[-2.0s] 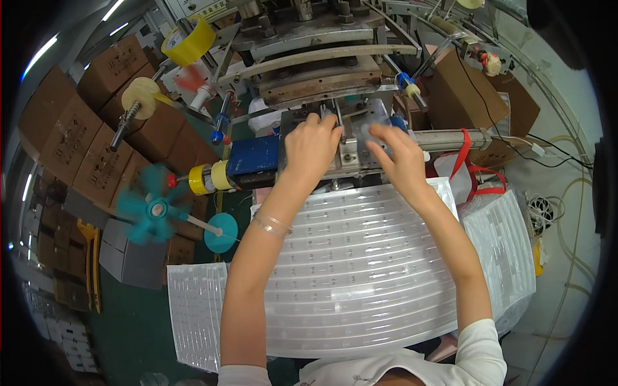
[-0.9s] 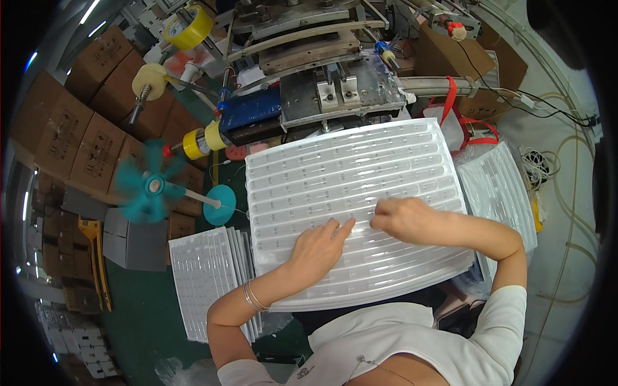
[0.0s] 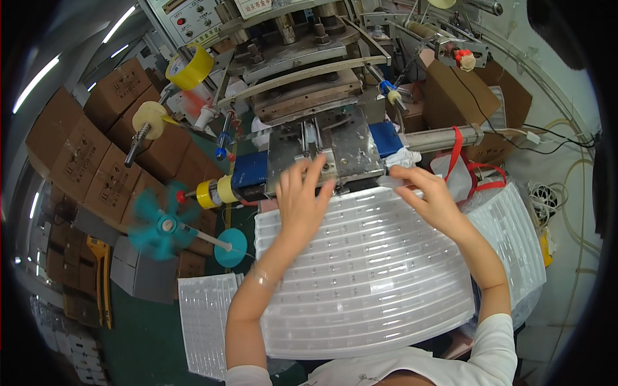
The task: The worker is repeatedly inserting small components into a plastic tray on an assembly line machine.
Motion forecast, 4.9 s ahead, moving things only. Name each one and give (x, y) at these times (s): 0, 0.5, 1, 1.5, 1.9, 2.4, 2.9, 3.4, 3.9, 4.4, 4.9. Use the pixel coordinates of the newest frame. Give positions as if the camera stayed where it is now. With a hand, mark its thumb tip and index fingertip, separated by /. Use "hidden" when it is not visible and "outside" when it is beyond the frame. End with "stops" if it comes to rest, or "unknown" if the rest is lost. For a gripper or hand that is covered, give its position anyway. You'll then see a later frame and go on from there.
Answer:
small clear plastic tube: (310, 134) (323, 214) (295, 260) (306, 270) hidden hidden hidden hidden hidden hidden hidden
small clear plastic tube: (390, 181) (336, 122) (331, 130) (329, 129) (327, 129) (325, 129) (357, 249) (396, 280) hidden hidden hidden
small clear plastic tube: hidden hidden hidden (389, 279) (415, 189) (355, 135) (339, 127) (339, 127) (339, 127) (330, 127) (321, 128)
small clear plastic tube: hidden hidden hidden hidden hidden hidden hidden (412, 275) (411, 247) (410, 245) (386, 184)
left hand: (332, 184)/(324, 159) (326, 224)/(327, 207) (298, 264)/(303, 252) (308, 272)/(320, 260) (301, 240)/(305, 225) (339, 149)/(331, 137) (357, 263)/(361, 244) (380, 291)/(387, 284) (388, 270)/(397, 258) (354, 289)/(366, 280) (324, 248)/(323, 234)
right hand: (399, 190)/(394, 174) (339, 134)/(339, 123) (399, 233)/(387, 217) (402, 282)/(396, 278) (414, 194)/(414, 177) (357, 147)/(355, 131) (362, 153)/(361, 128) (424, 280)/(412, 277) (424, 255)/(412, 248) (407, 253)/(400, 243) (395, 197)/(388, 182)

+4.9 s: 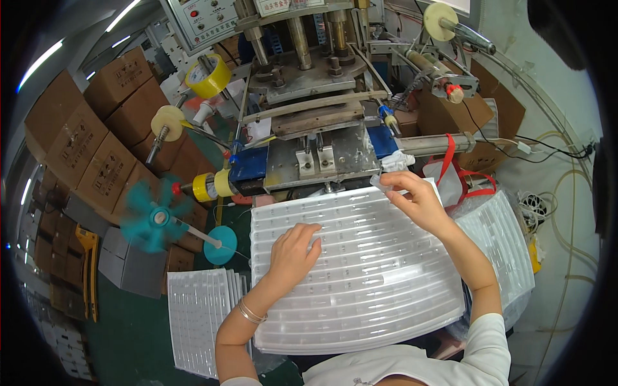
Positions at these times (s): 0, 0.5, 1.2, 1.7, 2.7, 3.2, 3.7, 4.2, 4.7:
small clear plastic tube: (322, 128) (314, 129) (389, 260) (406, 269) hidden hidden hidden hidden hidden
small clear plastic tube: (381, 183) (362, 139) (332, 126) (332, 126) (332, 126) (325, 187) (323, 223) (335, 228) hidden
small clear plastic tube: hidden hidden hidden (428, 261) (390, 174) (336, 119) (345, 127) hidden hidden
small clear plastic tube: hidden hidden hidden hidden hidden hidden hidden (435, 256) (405, 166)
left hand: (319, 242)/(319, 229) (329, 146)/(320, 135) (384, 274)/(388, 258) (388, 287)/(398, 278) (324, 176)/(316, 156) (327, 198)/(327, 179) (320, 215)/(327, 209) (326, 214)/(338, 215) (315, 207)/(317, 200)
right hand: (390, 195)/(384, 181) (359, 149)/(359, 136) (381, 156)/(379, 141) (432, 274)/(424, 270) (396, 187)/(395, 174) (336, 132)/(338, 123) (414, 175)/(411, 162) (443, 267)/(438, 262) (402, 177)/(402, 168)

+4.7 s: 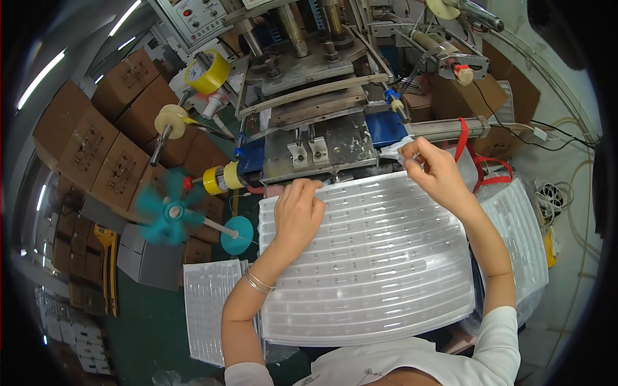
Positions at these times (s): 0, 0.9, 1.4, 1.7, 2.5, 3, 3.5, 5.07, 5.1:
small clear plastic tube: hidden (336, 186) (445, 255) (447, 248) hidden hidden hidden hidden hidden
small clear plastic tube: (408, 154) (342, 114) (339, 117) (339, 117) (339, 117) (339, 117) hidden (351, 203) (353, 204)
small clear plastic tube: hidden hidden hidden hidden hidden hidden (280, 294) (340, 112) (340, 114)
left hand: (318, 199)/(320, 192) (339, 201)/(336, 180) (430, 265)/(436, 256) (423, 270)/(432, 259) (435, 252)/(447, 238) (338, 249)/(340, 233) (228, 285)/(225, 274) (362, 212)/(360, 192) (362, 214)/(360, 195)
right hand: (408, 167)/(407, 156) (349, 134)/(352, 112) (475, 202)/(480, 183) (484, 215)/(485, 200) (484, 237)/(486, 224) (454, 229)/(453, 216) (298, 298)/(285, 293) (345, 125)/(344, 110) (345, 126)/(344, 109)

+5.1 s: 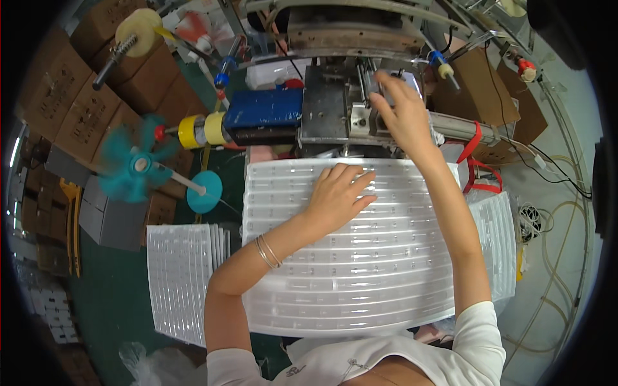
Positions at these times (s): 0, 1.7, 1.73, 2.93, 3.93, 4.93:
small clear plastic tube: (372, 82) (353, 83) (357, 82) (269, 287) hidden hidden
small clear plastic tube: hidden (397, 110) (391, 102) hidden (356, 79) (215, 201)
small clear plastic tube: hidden hidden hidden (316, 266) (401, 106) hidden
left hand: (370, 198)/(372, 177) (372, 110)/(361, 88) (371, 111)/(361, 89) (273, 292)/(269, 276) (369, 101)/(364, 77) (202, 195)/(216, 188)
right hand: (375, 97)/(379, 78) (401, 123)/(407, 107) (395, 117)/(401, 102) (320, 271)/(308, 261) (393, 116)/(396, 102) (342, 272)/(327, 263)

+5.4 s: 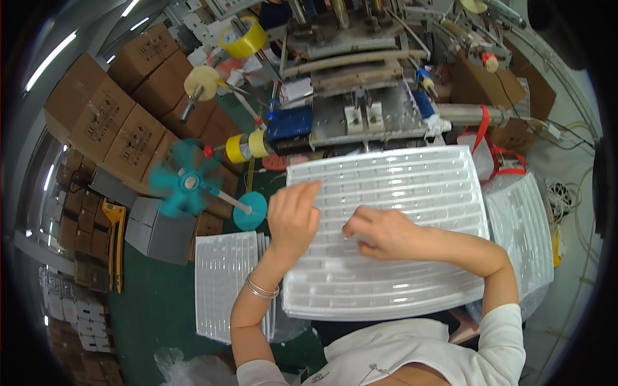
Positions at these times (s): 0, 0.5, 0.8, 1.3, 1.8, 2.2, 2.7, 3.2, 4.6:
small clear plastic tube: hidden (342, 89) (370, 103) (325, 188) (351, 258) hidden hidden hidden hidden
small clear plastic tube: (351, 236) (407, 107) (385, 78) (352, 80) (352, 80) (352, 80) (352, 80) (350, 122) hidden
small clear plastic tube: hidden hidden hidden hidden (367, 259) (410, 207) (423, 129) (374, 83) hidden
left hand: (309, 205)/(315, 183) (361, 118)/(349, 99) (375, 113)/(366, 98) (338, 195)/(332, 169) (338, 275)/(344, 262) (357, 268)/(363, 255) (365, 146)/(358, 124) (354, 152)/(354, 136) (346, 226)/(350, 218)
right hand: (365, 248)/(354, 236) (413, 138)/(416, 128) (391, 106)/(389, 94) (391, 106)/(393, 86) (380, 267)/(368, 262) (405, 214)/(405, 198) (424, 141)/(420, 123) (377, 95)/(376, 85) (432, 160)/(428, 145)

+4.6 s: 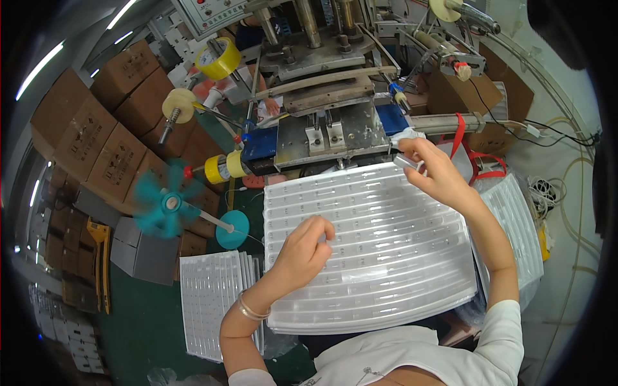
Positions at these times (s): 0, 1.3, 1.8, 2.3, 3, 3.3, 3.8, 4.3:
small clear plastic tube: hidden (331, 244) (360, 269) hidden hidden hidden hidden hidden
small clear plastic tube: (407, 163) (347, 105) hidden hidden (353, 192) (360, 230) (383, 267) hidden
small clear plastic tube: hidden hidden (386, 263) (400, 164) (347, 103) stops
small clear plastic tube: hidden hidden hidden hidden hidden hidden (401, 265) (409, 246)
left hand: (324, 246)/(328, 238) (339, 254)/(344, 231) (343, 282)/(354, 267) (324, 204)/(327, 190) (356, 206)/(356, 187) (362, 252)/(362, 232) (370, 276)/(373, 270) (391, 277)/(396, 265)
right hand: (407, 176)/(401, 161) (392, 149)/(392, 131) (398, 266)/(391, 260) (403, 177)/(398, 165) (348, 114)/(347, 105) (377, 142)/(376, 129) (411, 271)/(400, 269) (424, 255)/(411, 247)

